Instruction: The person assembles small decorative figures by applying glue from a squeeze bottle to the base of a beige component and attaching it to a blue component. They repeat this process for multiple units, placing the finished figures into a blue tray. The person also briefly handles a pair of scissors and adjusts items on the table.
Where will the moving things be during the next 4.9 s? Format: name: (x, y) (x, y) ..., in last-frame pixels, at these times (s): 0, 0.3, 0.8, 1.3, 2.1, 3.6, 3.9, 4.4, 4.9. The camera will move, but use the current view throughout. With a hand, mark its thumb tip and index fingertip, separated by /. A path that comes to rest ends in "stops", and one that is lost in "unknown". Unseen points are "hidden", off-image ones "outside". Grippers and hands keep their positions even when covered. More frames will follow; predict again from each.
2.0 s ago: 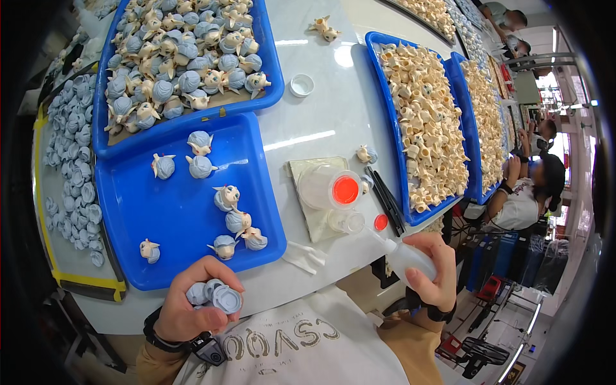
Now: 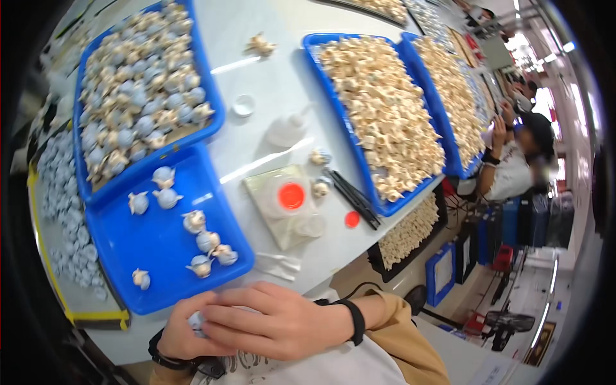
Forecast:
handful of blue hair pieces: (197, 322) (203, 322) (186, 308) (204, 313) (207, 329) (190, 312) (191, 312) (192, 313) (195, 308)
beige figure head: hidden hidden (398, 197) (391, 237) (234, 333) (325, 228) (320, 228) (324, 227) (319, 259)
blue hair piece: hidden hidden (209, 308) (232, 315) hidden (220, 314) (220, 314) (221, 314) (226, 311)
left hand: (240, 354)/(226, 310) (230, 336)/(229, 311) (194, 314)/(212, 296) (218, 326)/(242, 304) (228, 348)/(243, 326) (201, 323)/(226, 296) (204, 324)/(228, 298) (204, 325)/(228, 294) (212, 321)/(226, 297)
right hand: (242, 343)/(219, 331) (245, 337)/(224, 320) (394, 203)/(401, 194) (387, 241)/(395, 224) (255, 348)/(240, 341) (333, 240)/(335, 218) (332, 239)/(324, 217) (335, 239)/(335, 220) (325, 268)/(329, 248)

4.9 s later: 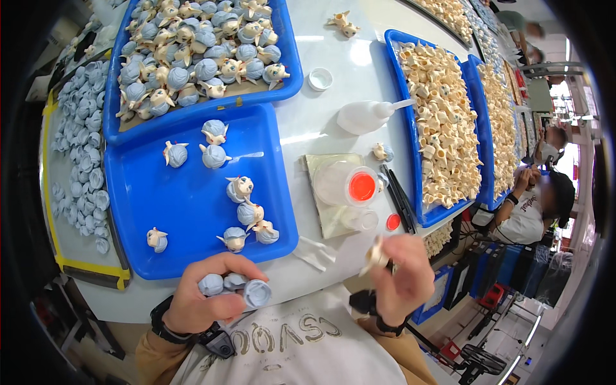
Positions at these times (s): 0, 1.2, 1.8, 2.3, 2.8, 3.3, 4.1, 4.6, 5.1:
handful of blue hair pieces: (220, 284) (203, 289) (192, 293) (208, 284) (221, 294) (231, 308) (217, 297) (205, 285) (206, 283)
beige figure head: (376, 257) (247, 285) (224, 299) (187, 157) stops
blue hair piece: (256, 293) hidden (234, 302) (195, 157) stops
beige figure head: hidden hidden hidden (427, 198) (453, 208) (298, 313) (395, 298) (387, 230) (383, 227)
blue hair piece: hidden hidden hidden (228, 283) (248, 297) (263, 302) (250, 301) (212, 251) (239, 291)
left hand: (239, 302)/(257, 277) (236, 281)/(236, 288) (219, 296)/(227, 291) (220, 292)/(248, 266) (243, 300)/(265, 294) (263, 321)/(282, 284) (255, 318)/(265, 283) (187, 237)/(231, 241) (230, 301)/(249, 278)
right hand: (367, 265)/(384, 248) (251, 297)/(256, 253) (240, 314)/(243, 264) (426, 211)/(435, 196) (451, 215)/(461, 207) (284, 336)/(299, 312) (364, 312)/(401, 287) (382, 240)/(395, 220) (380, 238)/(392, 218)

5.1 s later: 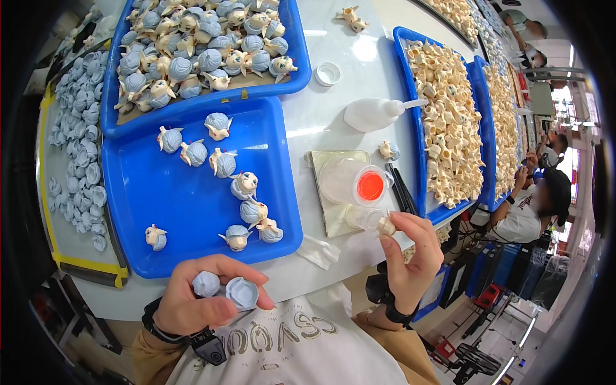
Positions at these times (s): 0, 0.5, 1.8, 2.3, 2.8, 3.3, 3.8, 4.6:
handful of blue hair pieces: (208, 285) (205, 281) (207, 285) (219, 292) (215, 286) (218, 284) (201, 276) (199, 295)
beige figure head: (386, 226) (384, 226) (385, 226) (291, 318) (266, 297) (260, 288) (277, 301) (217, 233)
blue hair piece: (242, 293) (241, 293) (246, 294) (266, 300) (254, 291) (249, 288) (265, 302) (214, 225)
left hand: (234, 304)/(251, 278) (230, 313)/(240, 271) (237, 315)/(247, 274) (267, 320)/(264, 278) (257, 298)/(256, 280) (252, 282)/(254, 289) (229, 272)/(239, 266) (225, 313)/(230, 270)
right hand: (383, 237)/(396, 218) (382, 237)/(395, 219) (382, 236)/(394, 220) (291, 318)/(300, 302) (262, 306)/(267, 271) (262, 290)/(265, 254) (279, 296)/(277, 264) (422, 246)/(433, 236)

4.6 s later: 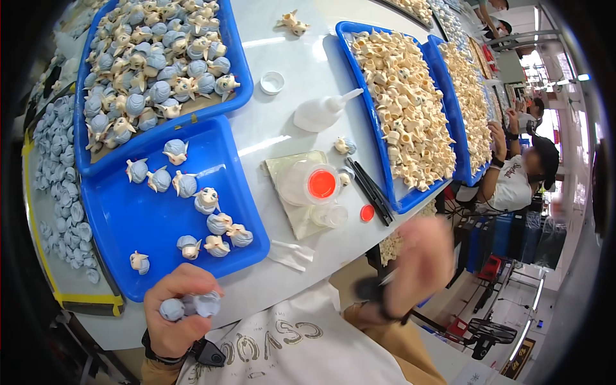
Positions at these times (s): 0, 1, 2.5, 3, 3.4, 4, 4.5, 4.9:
handful of blue hair pieces: (181, 308) (201, 309) (208, 304) (209, 304) (205, 298) (211, 303) (213, 302) (220, 307)
beige figure head: hidden (437, 197) (369, 286) (355, 225) (348, 222) (346, 222) (354, 227) (275, 315)
blue hair piece: (207, 304) (232, 309) (239, 296) (239, 292) (234, 297) (242, 302) (245, 302) (257, 304)
left hand: (205, 322)/(207, 283) (235, 328)/(231, 293) (233, 308)/(243, 270) (238, 312)/(232, 279) (224, 307)/(232, 273) (246, 322)/(240, 285) (245, 321)/(244, 284) (254, 324)/(256, 286)
right hand: (392, 237)/(400, 225) (448, 198)/(445, 195) (356, 299)/(375, 275) (352, 237)/(362, 215) (350, 234)/(356, 211) (350, 235)/(356, 213) (350, 237)/(365, 219) (281, 318)/(275, 302)

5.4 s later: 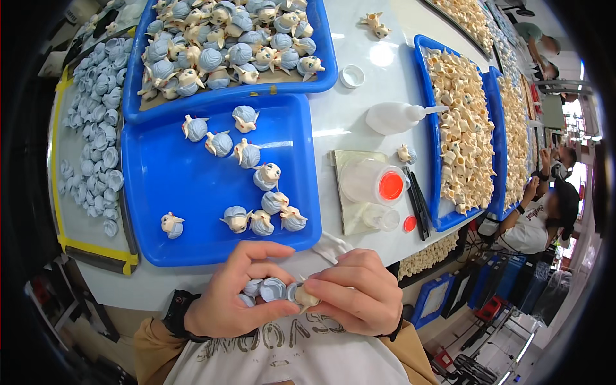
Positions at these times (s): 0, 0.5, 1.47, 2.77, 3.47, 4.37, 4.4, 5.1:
handful of blue hair pieces: (262, 290) (263, 296) (257, 286) (259, 298) (254, 308) (261, 322) (260, 321) (258, 317)
beige figure head: (306, 295) (310, 304) (297, 294) hidden (303, 315) (313, 335) (312, 334) (305, 334)
blue hair piece: (295, 292) (296, 300) (285, 290) (291, 300) (288, 313) (295, 330) stops
left hand: (295, 313)/(281, 255) (296, 320)/(286, 286) (280, 300)/(271, 267) (295, 319)/(284, 267) (287, 337)/(287, 286) (286, 350)/(305, 307) (286, 350)/(305, 304) (279, 341)/(306, 308)
right hand: (310, 307)/(314, 282) (312, 312)/(317, 292) (295, 300)/(294, 267) (295, 302)/(290, 283) (303, 323)/(299, 314) (294, 347)/(323, 339) (293, 347)/(319, 340) (287, 345)/(316, 339)

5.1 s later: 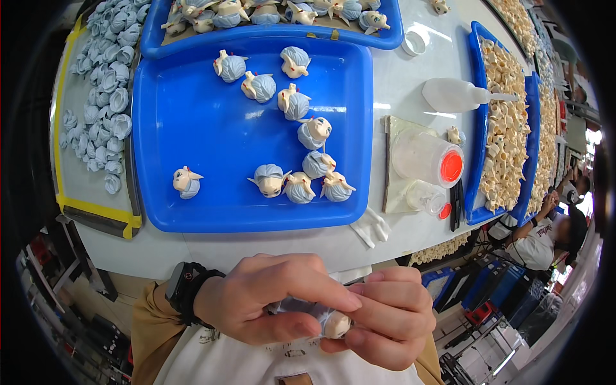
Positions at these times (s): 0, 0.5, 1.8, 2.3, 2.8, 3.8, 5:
handful of blue hair pieces: (291, 307) (292, 306) (301, 286) (298, 281) (305, 283) (292, 282) (246, 239)
beige figure head: (336, 324) (336, 324) (311, 200) stops
blue hair piece: (322, 318) (323, 317) (311, 191) stops
beige figure head: hidden hidden (492, 198) (441, 208) (453, 294) (332, 284) (442, 217)
left hand: (315, 338)/(350, 298) (318, 336)/(349, 298) (332, 304)/(342, 273) (316, 294)/(340, 267) (326, 301)/(334, 268) (320, 304)/(329, 265) (228, 238)/(259, 193)
right hand: (314, 336)/(353, 334) (313, 335)/(351, 332) (490, 207)/(496, 209) (483, 207)/(493, 194) (430, 296)/(456, 277) (341, 298)/(336, 298) (432, 227)/(453, 210)

